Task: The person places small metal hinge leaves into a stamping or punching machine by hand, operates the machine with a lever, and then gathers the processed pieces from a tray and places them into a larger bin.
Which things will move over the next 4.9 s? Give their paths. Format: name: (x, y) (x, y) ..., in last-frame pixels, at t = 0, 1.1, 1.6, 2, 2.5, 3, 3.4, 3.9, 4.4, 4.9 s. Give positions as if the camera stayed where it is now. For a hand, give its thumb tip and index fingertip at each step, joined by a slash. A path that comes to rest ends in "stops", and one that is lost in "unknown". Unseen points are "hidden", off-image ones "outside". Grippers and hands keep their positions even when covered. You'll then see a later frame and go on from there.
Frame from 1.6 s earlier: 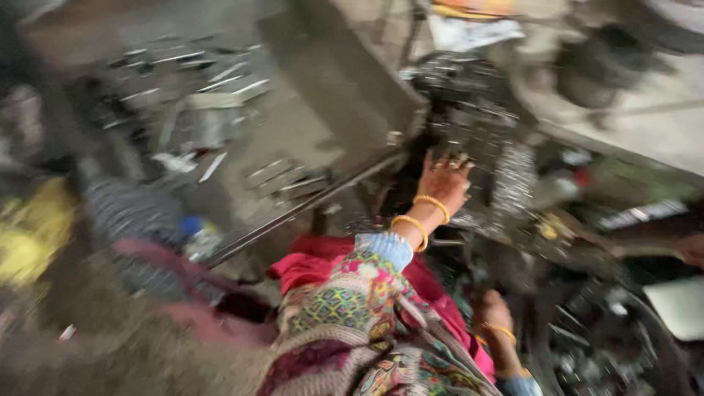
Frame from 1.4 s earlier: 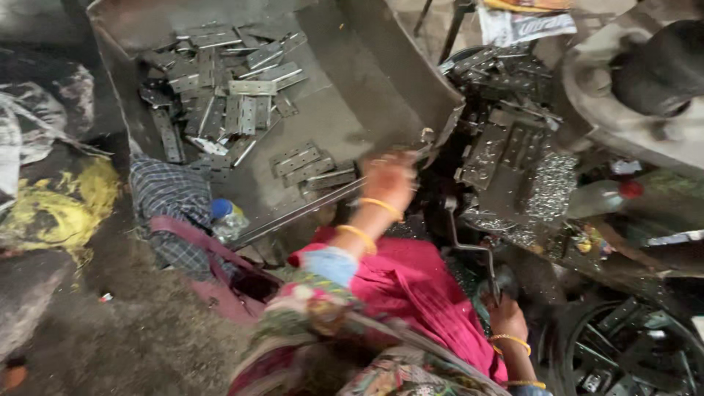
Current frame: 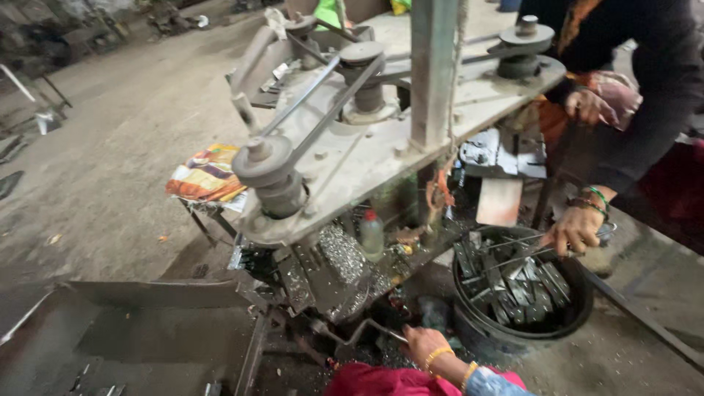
bent metal crank lever: (372, 324) (344, 324) (377, 319) (378, 324) (381, 326) (379, 329) (380, 331) (376, 320) (373, 325) (378, 331)
steel hinge: hidden (308, 316) (328, 254) (315, 261) (316, 255) (318, 251) (318, 247) (326, 283) (321, 275) (318, 264)
left hand: (204, 365)/(192, 365) (296, 336)/(290, 317) (353, 298)/(354, 290) (340, 293)/(326, 276) (335, 277)/(323, 263) (333, 275)/(323, 259) (328, 270)/(326, 257) (337, 311)/(332, 294) (343, 303)/(330, 292) (333, 293)/(328, 278)
right hand: (403, 348)/(409, 335) (339, 340)/(343, 312) (386, 324)/(393, 296) (406, 351)/(410, 335) (399, 346)/(414, 346) (408, 357)/(418, 352) (408, 361)/(418, 356) (393, 348)/(404, 331) (396, 351)/(403, 330) (407, 362)/(416, 352)

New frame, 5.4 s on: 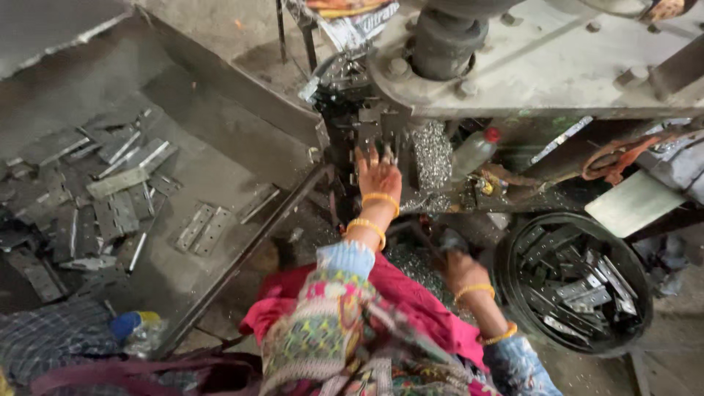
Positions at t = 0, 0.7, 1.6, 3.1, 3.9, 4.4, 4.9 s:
steel hinge: (259, 202) (259, 202) (383, 150) (395, 154) (388, 143) (389, 129) (388, 155)
left hand: (396, 171)/(391, 152) (390, 158)/(394, 140) (392, 183)/(389, 149) (398, 189)/(394, 174) (396, 179)/(396, 159) (393, 159)/(394, 145) (402, 208)/(390, 170)
right hand: (438, 265)/(449, 261) (435, 270)/(440, 271) (435, 261)/(447, 254) (430, 266)/(440, 264) (432, 259)/(444, 260) (440, 265)/(450, 265) (431, 253)/(447, 238)

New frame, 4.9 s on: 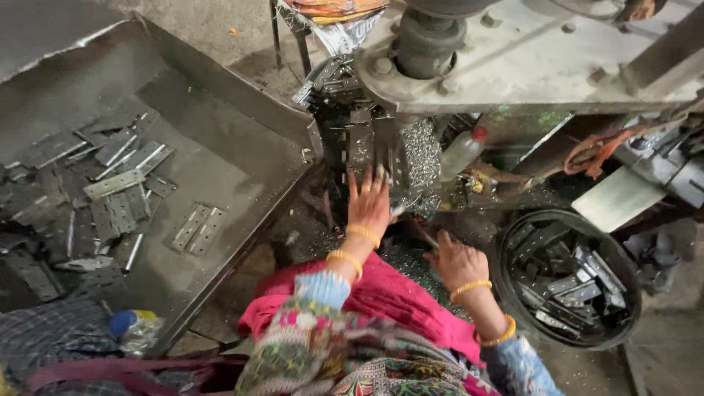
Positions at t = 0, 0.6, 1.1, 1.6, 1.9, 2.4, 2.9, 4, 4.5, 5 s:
steel hinge: (384, 156) (390, 157) (394, 152) (391, 151) (392, 144) (388, 138) hidden hidden hidden hidden
steel hinge: (190, 227) (190, 227) (190, 227) (190, 227) (190, 227) (190, 227) (190, 227) (382, 140) (389, 137) (388, 132)
left hand: (399, 209)/(387, 172) (391, 193)/(386, 184) (403, 187)/(396, 176) (397, 178)/(394, 163) (399, 179)/(395, 163) (391, 169)/(389, 151) (376, 167)/(372, 145) (389, 179)/(391, 153) (405, 187)/(393, 166) (402, 183)/(391, 161)
right hand: (427, 253)/(443, 239) (430, 260)/(445, 244) (436, 267)/(448, 268) (436, 264)/(444, 259) (432, 265)/(442, 264) (432, 258)/(441, 258) (442, 270)/(452, 265) (435, 246)/(450, 236) (429, 274)/(438, 272) (428, 269)/(438, 267)

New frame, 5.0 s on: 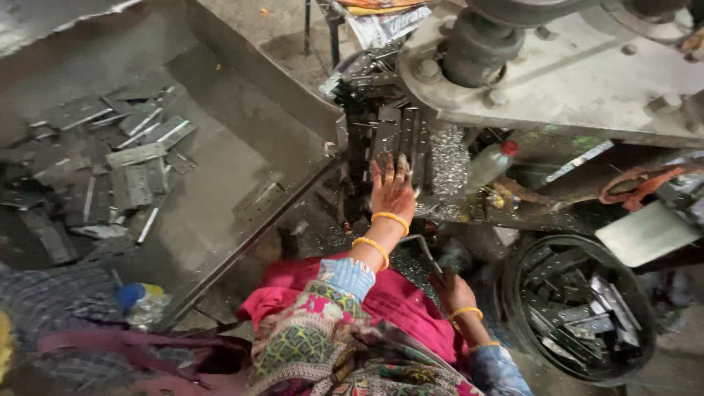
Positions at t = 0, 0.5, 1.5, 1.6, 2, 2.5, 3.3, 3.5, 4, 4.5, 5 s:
bent metal crank lever: (421, 240) (422, 232) (422, 242) (418, 241) (432, 240) (436, 247) (419, 237) (424, 238) (430, 231) (419, 243) (426, 238)
steel hinge: (409, 137) (406, 135) (403, 133) (400, 130) (409, 177) (414, 155) (403, 150) (408, 151) (406, 136) (400, 139) hidden
steel hinge: (260, 200) (260, 200) (260, 200) (260, 200) (260, 200) (260, 200) (260, 200) (260, 200) (260, 200) (260, 200) (243, 200)
left hand: (415, 190)/(406, 166) (411, 184)/(410, 164) (406, 163)/(410, 147) (407, 162)/(409, 147) (401, 215)/(404, 194) (421, 191)/(413, 184) (410, 190)/(403, 171) (414, 191)/(407, 172) (401, 173)/(401, 153) (407, 165)/(403, 150) (254, 197)/(246, 188)
right hand: (431, 279)/(440, 277) (434, 265)/(445, 266) (433, 280)/(445, 278) (429, 277)/(439, 277) (437, 259)/(455, 252) (437, 265)/(455, 253) (432, 277)/(439, 275) (436, 271)/(446, 276) (445, 270)/(455, 268) (435, 277)/(443, 273) (441, 255)/(462, 250)

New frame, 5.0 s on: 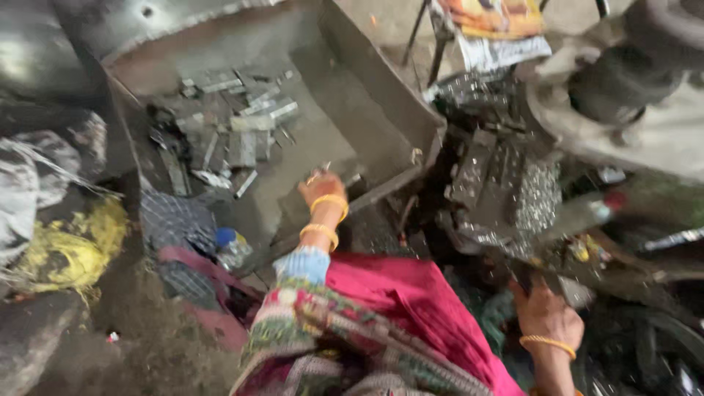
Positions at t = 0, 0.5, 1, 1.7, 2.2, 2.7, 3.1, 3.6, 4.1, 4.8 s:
bent metal crank lever: (497, 262) (504, 267) (504, 269) (507, 264) (477, 267) (487, 258) (485, 264) (484, 263) (497, 267) (513, 264)
steel hinge: (336, 181) (354, 187) (363, 179) (525, 178) (506, 165) (507, 155) (506, 162) (501, 156) (498, 177) (517, 177)
left hand: (336, 183)/(331, 173) (349, 201)/(334, 168) (358, 196)/(342, 165) (492, 222)/(508, 203) (483, 212)/(480, 198) (491, 203)/(488, 182) (487, 206)/(493, 189) (483, 190)/(492, 178) (494, 218)/(487, 188) (489, 215)/(491, 200)
right hand: (512, 283)/(535, 284) (516, 300)/(537, 298) (510, 295)/(529, 296) (504, 291)/(526, 286) (483, 314)/(493, 315) (495, 303)/(507, 305) (491, 302)/(500, 306) (493, 306)/(505, 309) (510, 293)/(531, 292) (519, 277)/(542, 272)

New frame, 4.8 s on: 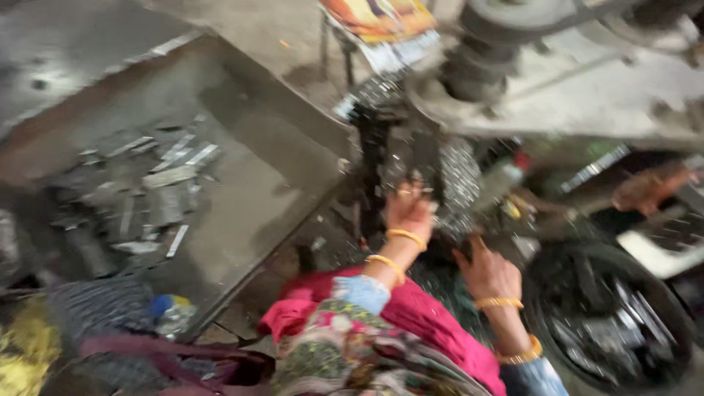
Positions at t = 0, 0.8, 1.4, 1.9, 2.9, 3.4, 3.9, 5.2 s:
bent metal crank lever: (449, 242) (436, 245) (432, 246) (436, 246) (431, 252) (439, 247) (435, 260) hidden
steel hinge: (424, 165) (415, 164) (413, 154) (409, 153) (408, 158) (413, 145) (415, 157) hidden
left hand: (419, 203)/(418, 188) (413, 195)/(412, 177) (417, 187)/(413, 168) (409, 185)/(410, 168) (412, 185)/(412, 166) (417, 173)/(413, 152) (419, 186)/(418, 165) (269, 204)/(241, 187)
right hand: (456, 253)/(474, 242) (450, 276)/(465, 275) (445, 280)/(457, 282) (450, 276)/(463, 275) (449, 284)/(458, 282) (453, 272)/(462, 270) (458, 272)/(467, 271) unknown

